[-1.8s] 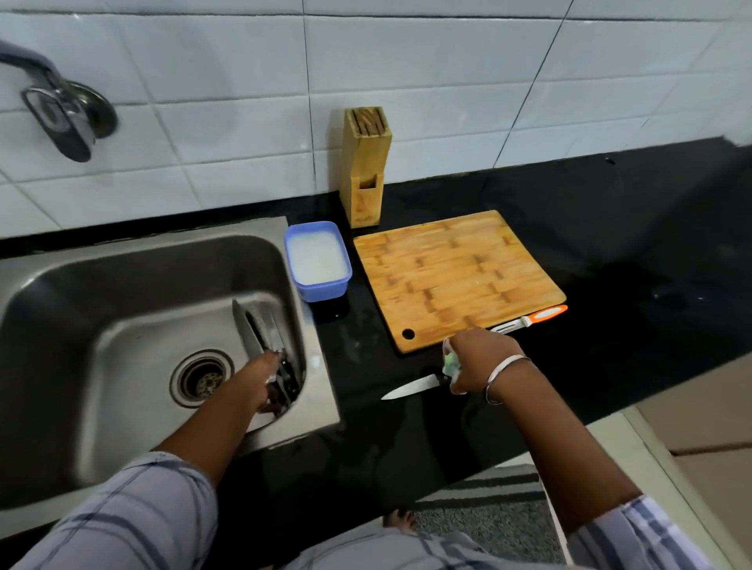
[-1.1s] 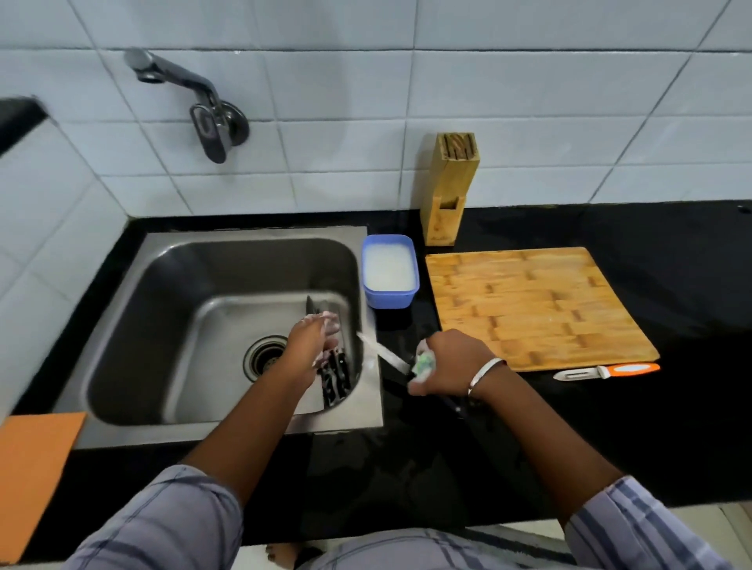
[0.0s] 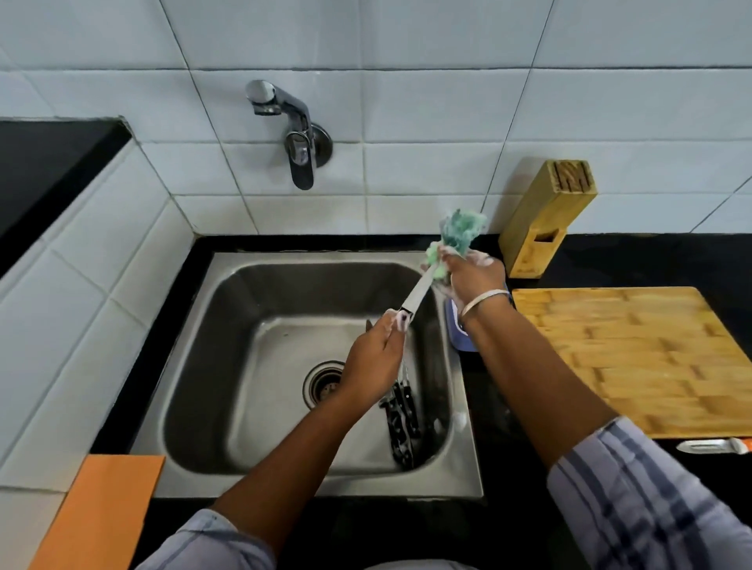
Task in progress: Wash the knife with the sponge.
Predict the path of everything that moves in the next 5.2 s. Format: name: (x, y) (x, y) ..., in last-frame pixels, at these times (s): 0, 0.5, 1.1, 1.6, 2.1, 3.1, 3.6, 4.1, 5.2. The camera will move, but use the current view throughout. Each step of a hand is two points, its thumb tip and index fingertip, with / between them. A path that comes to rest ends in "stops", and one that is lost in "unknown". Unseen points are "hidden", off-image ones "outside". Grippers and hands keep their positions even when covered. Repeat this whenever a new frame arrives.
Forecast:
small black-handled knife: (409, 306) (390, 300) (374, 337) (378, 312) (391, 313) (366, 287) (343, 293) (366, 328) hidden
green sponge: (456, 239) (404, 243) (386, 305) (384, 294) (411, 272) (381, 298) (375, 314) (379, 355) (713, 427)
orange-handled peeler: (731, 447) (731, 447) (731, 447) (731, 447) (731, 447) (731, 447) (731, 447) (731, 447) outside
left hand: (400, 315)/(408, 319) (387, 307)/(396, 312) (360, 316)/(378, 334) (368, 308)/(390, 323) (383, 306)/(398, 328) (364, 309)/(393, 309) (355, 307)/(361, 306) (374, 338)/(379, 342) (430, 364)/(428, 350)
right hand: (438, 254)/(436, 250) (428, 280)/(416, 276) (421, 293)/(411, 292) (376, 313)/(403, 291) (407, 265)/(412, 277) (362, 302)/(373, 309) (357, 318)/(349, 325) (375, 352)/(386, 343) (712, 437)/(722, 430)

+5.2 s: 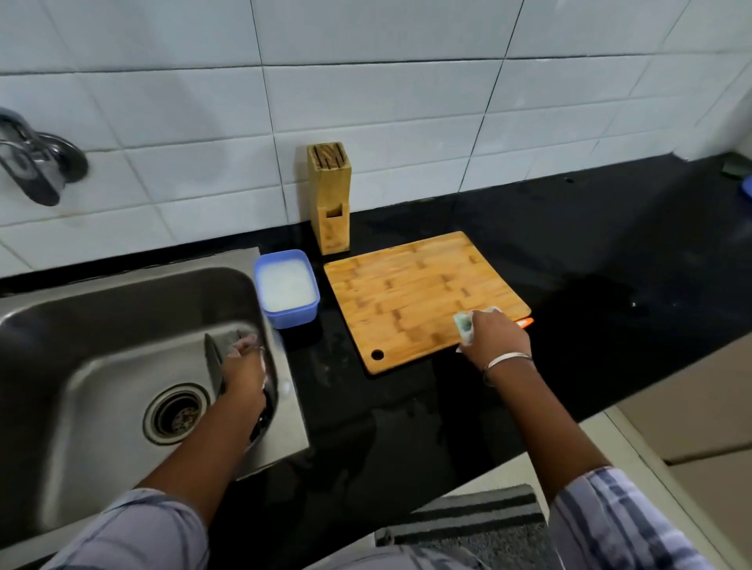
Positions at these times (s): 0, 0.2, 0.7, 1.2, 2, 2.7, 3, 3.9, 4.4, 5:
green sponge: (465, 326) (477, 328) (457, 344) (300, 379) (268, 331) (206, 328) (213, 304) (196, 367) hidden hidden
orange-handled peeler: (521, 323) (478, 345) (459, 362) (404, 372) (283, 395) (147, 402) (143, 351) (149, 351) (101, 375) (101, 368)
left hand: (256, 350)/(256, 339) (249, 342)/(249, 335) (265, 339)/(266, 326) (247, 349)/(246, 345) (235, 337)/(255, 351) (160, 325)/(217, 352) (157, 302)/(214, 332) (175, 329)/(214, 354) (147, 357)/(150, 368) (141, 354)/(163, 360)
right hand: (465, 333)/(472, 326) (489, 330)/(489, 326) (466, 351)/(464, 340) (288, 370)/(312, 376) (258, 361)/(268, 334) (206, 337)/(205, 333) (215, 307)/(214, 313) (177, 295)/(164, 316) (219, 371)/(228, 365) (225, 358)/(233, 358)

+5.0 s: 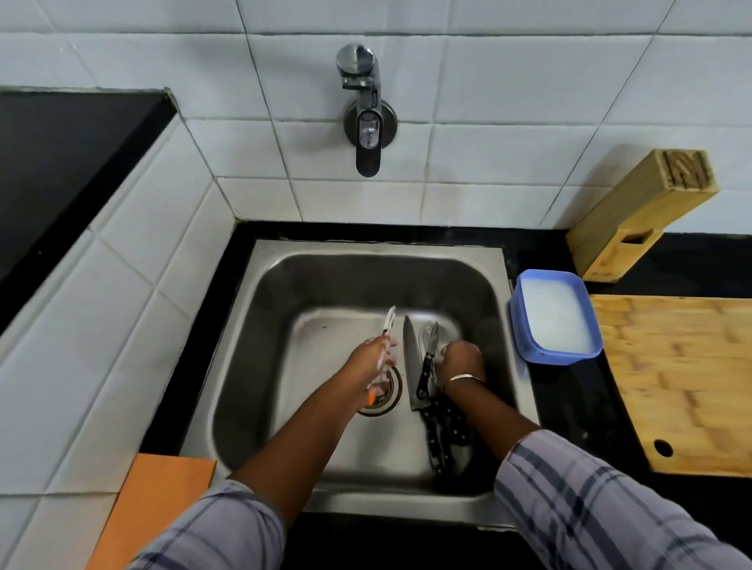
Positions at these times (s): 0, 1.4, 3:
green sponge: hidden (427, 350) (510, 403)
orange-handled peeler: (381, 356) (413, 353) (472, 391)
left hand: (385, 336)/(400, 348) (404, 331)/(416, 332) (465, 383)/(485, 375)
right hand: (439, 358)/(443, 358) (409, 352)/(406, 359) (492, 418)/(487, 411)

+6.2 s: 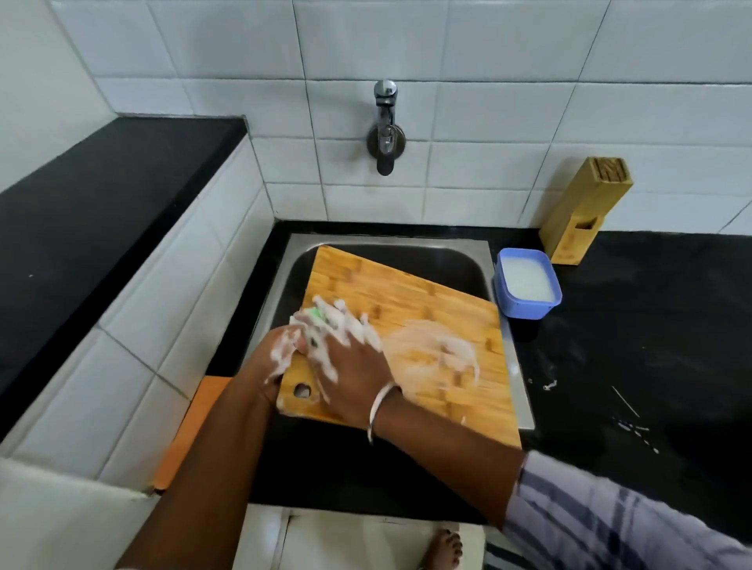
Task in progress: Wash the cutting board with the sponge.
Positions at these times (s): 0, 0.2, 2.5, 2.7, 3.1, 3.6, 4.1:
green sponge: (317, 316) (415, 330) (476, 350) (388, 344) (452, 283) (298, 350) (316, 358)
wooden cutting board: (399, 347) (391, 346) (391, 362) (393, 355) (386, 354) (394, 345) (396, 346)
left hand: (318, 329)/(318, 322) (320, 336)/(311, 352) (316, 331)/(334, 335) (314, 316)/(326, 331) (322, 341)/(324, 339) (272, 328)/(311, 340) (308, 331)/(314, 322)
right hand: (312, 344)/(302, 314) (411, 348)/(418, 319) (471, 358)/(483, 335) (387, 367)/(384, 335) (446, 291)/(461, 274) (323, 411)/(307, 367) (330, 335)/(348, 309)

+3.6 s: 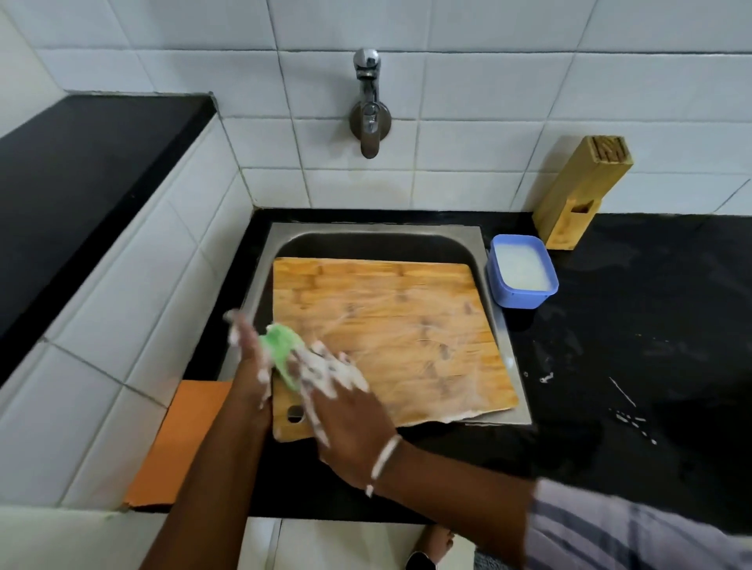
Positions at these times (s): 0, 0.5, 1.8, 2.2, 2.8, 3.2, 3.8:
green sponge: (282, 350) (302, 357) (454, 248) (456, 268) (460, 305) (310, 366) (290, 330)
wooden cutting board: (385, 341) (388, 341) (382, 334) (373, 335) (358, 336) (368, 348) (374, 362)
left hand: (254, 326)/(297, 336) (292, 329)/(299, 318) (286, 333)/(285, 325) unknown
right hand: (311, 415)/(292, 368) (317, 334)/(336, 303) (448, 266)/(460, 245) unknown

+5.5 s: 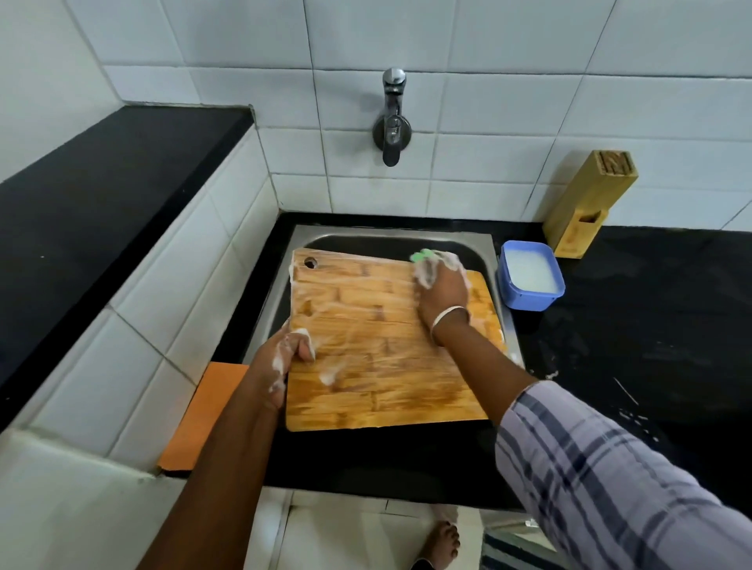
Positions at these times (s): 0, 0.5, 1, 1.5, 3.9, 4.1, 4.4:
green sponge: (423, 260) (453, 288) (470, 295) (369, 321) (426, 308) hidden hidden
wooden cutting board: hidden (335, 301) (343, 311) (335, 305) (330, 297) (344, 282) (363, 273)
right hand: (420, 271)/(426, 264) (453, 281)/(453, 296) (477, 294)/(477, 296) (371, 332)/(373, 308) (421, 311)/(421, 323) (430, 301)/(422, 315) (426, 326)/(424, 337)

